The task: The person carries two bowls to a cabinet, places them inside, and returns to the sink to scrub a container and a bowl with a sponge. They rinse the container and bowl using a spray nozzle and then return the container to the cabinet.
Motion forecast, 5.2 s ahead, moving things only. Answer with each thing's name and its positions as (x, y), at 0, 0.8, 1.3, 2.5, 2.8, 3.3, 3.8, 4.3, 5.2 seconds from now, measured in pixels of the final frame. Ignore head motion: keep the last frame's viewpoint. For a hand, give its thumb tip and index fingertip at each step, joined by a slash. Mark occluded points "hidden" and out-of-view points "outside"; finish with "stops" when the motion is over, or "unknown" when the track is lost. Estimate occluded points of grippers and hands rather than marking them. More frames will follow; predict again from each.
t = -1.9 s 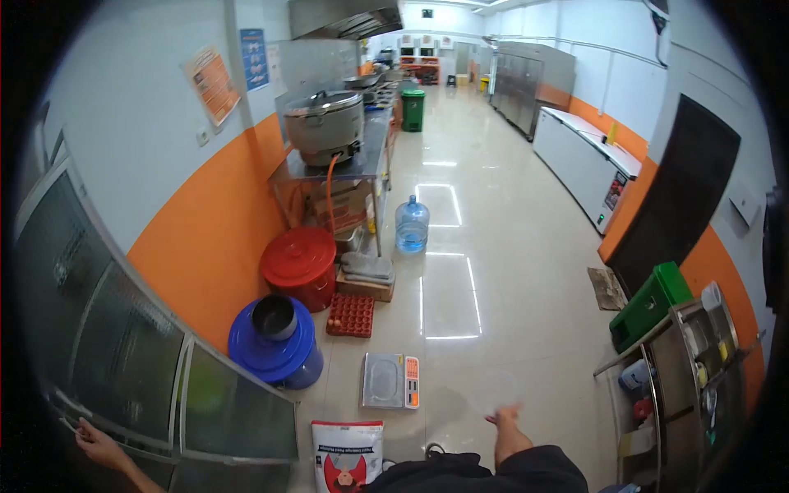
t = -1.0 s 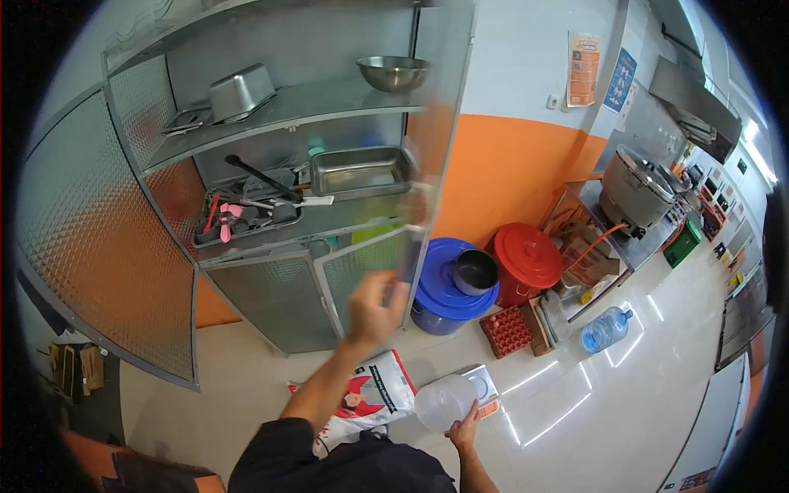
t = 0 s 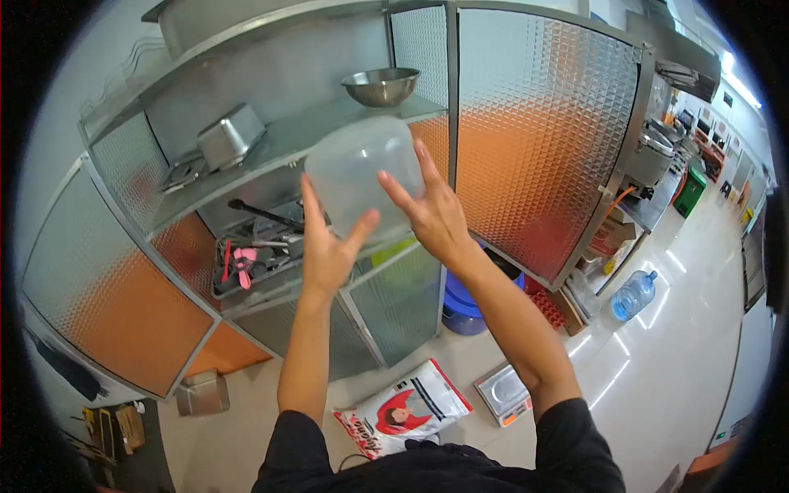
translucent plastic bowl: (364, 175) (310, 108) hidden hidden hidden hidden hidden hidden hidden
left hand: (376, 210)/(316, 172) (305, 121)/(298, 113) (511, 438)/(513, 431) unknown
right hand: (417, 193)/(381, 174) (518, 424)/(525, 415) outside unknown

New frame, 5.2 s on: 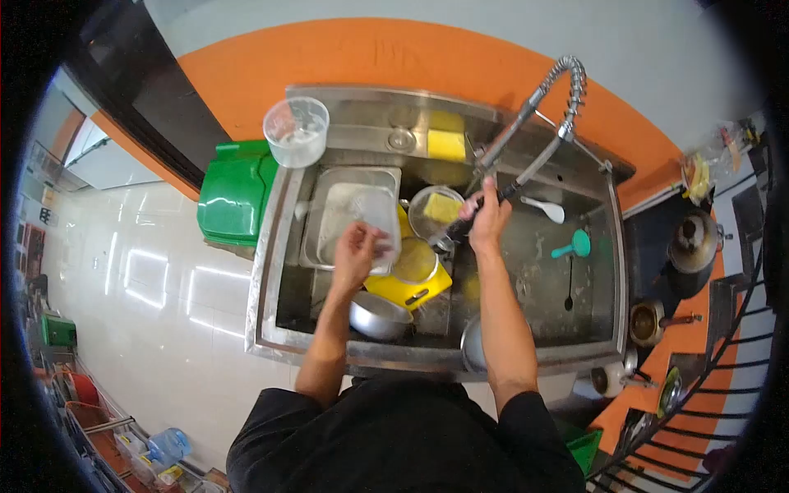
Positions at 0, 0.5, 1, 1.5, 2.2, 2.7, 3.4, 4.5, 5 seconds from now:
black and chrome spray nozzle: (461, 226) (457, 244) (468, 262) (453, 261) (470, 252) (474, 251) (461, 258) (447, 232) (419, 219)
small clear plastic bowl: (374, 228) (433, 275) (424, 268) (429, 277) (423, 265) (423, 272) (428, 266) (288, 204) (288, 204)
large clear plastic container: (296, 132) (296, 132) (296, 132) (296, 132) (296, 132) (296, 132) (296, 132) (298, 130) (362, 236)
left hand: (375, 226)/(378, 226) (413, 255)/(420, 252) (438, 291)/(433, 276) (431, 297)/(434, 288) (427, 294)/(430, 282) (415, 272)/(414, 256) (436, 293)/(444, 280) (305, 156)/(301, 152) (369, 233)/(366, 232)
right hand: (491, 176)/(479, 198) (475, 191)/(467, 215) (492, 203)/(480, 229) (476, 204)/(466, 225) (488, 205)/(474, 229) (493, 209)/(478, 232) (491, 210)/(476, 235) (486, 185)/(474, 204) (484, 175)/(462, 196)

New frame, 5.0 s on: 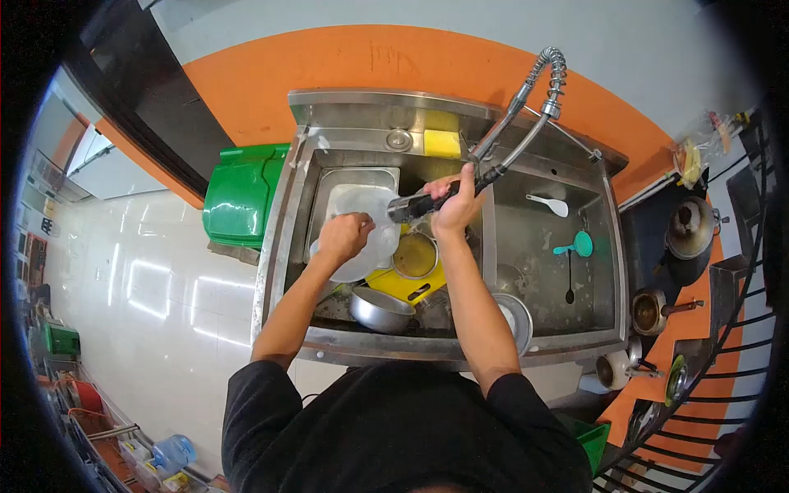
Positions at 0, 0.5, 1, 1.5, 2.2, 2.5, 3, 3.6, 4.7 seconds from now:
black and chrome spray nozzle: (417, 206) (420, 225) (444, 228) (428, 213) (421, 227) (416, 230) (397, 239) (430, 214) (406, 231)
large clear plastic container: (364, 230) (391, 251) (377, 261) (390, 266) (371, 274) (381, 276) (388, 265) (405, 271) (382, 253)
left hand: (371, 224)/(368, 224) (382, 261)/(383, 258) (341, 240)/(347, 240) (367, 247)/(374, 253) (389, 272)/(392, 263) (397, 288)/(400, 283) (404, 272)/(404, 266) (402, 282)/(406, 279) (397, 264)/(385, 259)
right hand: (474, 161)/(455, 182) (478, 166)/(458, 192) (502, 180)/(487, 199) (486, 166)/(463, 189) (461, 161)/(447, 191) (456, 158)/(443, 188) (451, 161)/(437, 190) (486, 161)/(468, 185) (452, 152)/(442, 180)

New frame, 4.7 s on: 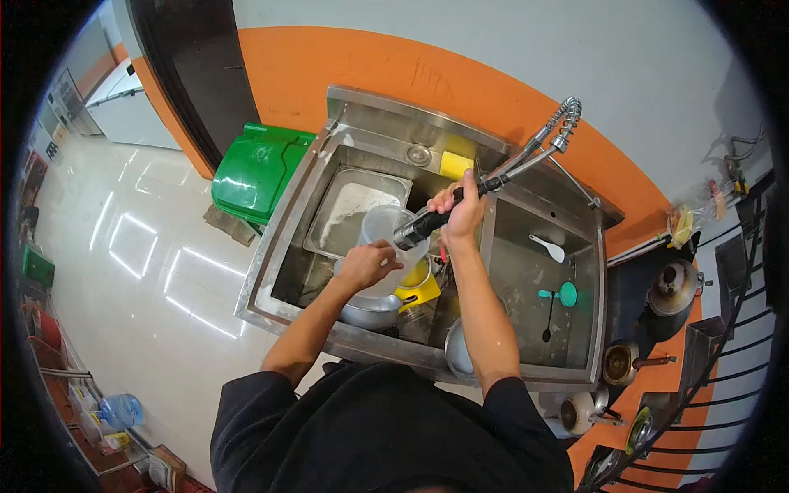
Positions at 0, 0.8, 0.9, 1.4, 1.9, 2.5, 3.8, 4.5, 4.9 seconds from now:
black and chrome spray nozzle: (420, 227) (424, 221) (438, 213) (434, 210) (428, 219) (423, 225) (437, 225) (417, 220) (426, 230)
large clear plastic container: (390, 246) (402, 247) (377, 243) (367, 257) (378, 254) (406, 262) (370, 247) (378, 268) (371, 247)
left hand: (400, 261)/(389, 255) (395, 276)/(381, 274) (378, 259)/(368, 263) (336, 235)/(345, 240) (378, 250)/(374, 252) (400, 284)/(399, 278) (379, 271)/(376, 271) (380, 246)/(373, 244) (328, 232)/(342, 233)
right hand: (475, 167)/(462, 190) (487, 179)/(467, 200) (501, 183)/(479, 200) (495, 175)/(475, 192) (490, 173)/(472, 191) (479, 175)/(462, 195) (497, 185)/(473, 204) (481, 171)/(460, 190) (484, 178)/(466, 197)

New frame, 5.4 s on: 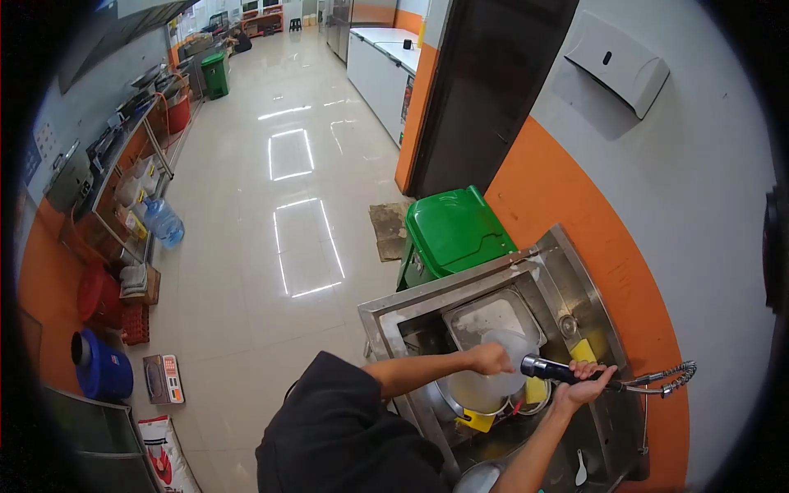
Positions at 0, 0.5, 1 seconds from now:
large clear plastic container: (493, 367) (517, 353) (517, 385)
left hand: (510, 364)/(502, 365) (498, 385)/(498, 382) (495, 401)/(491, 394)

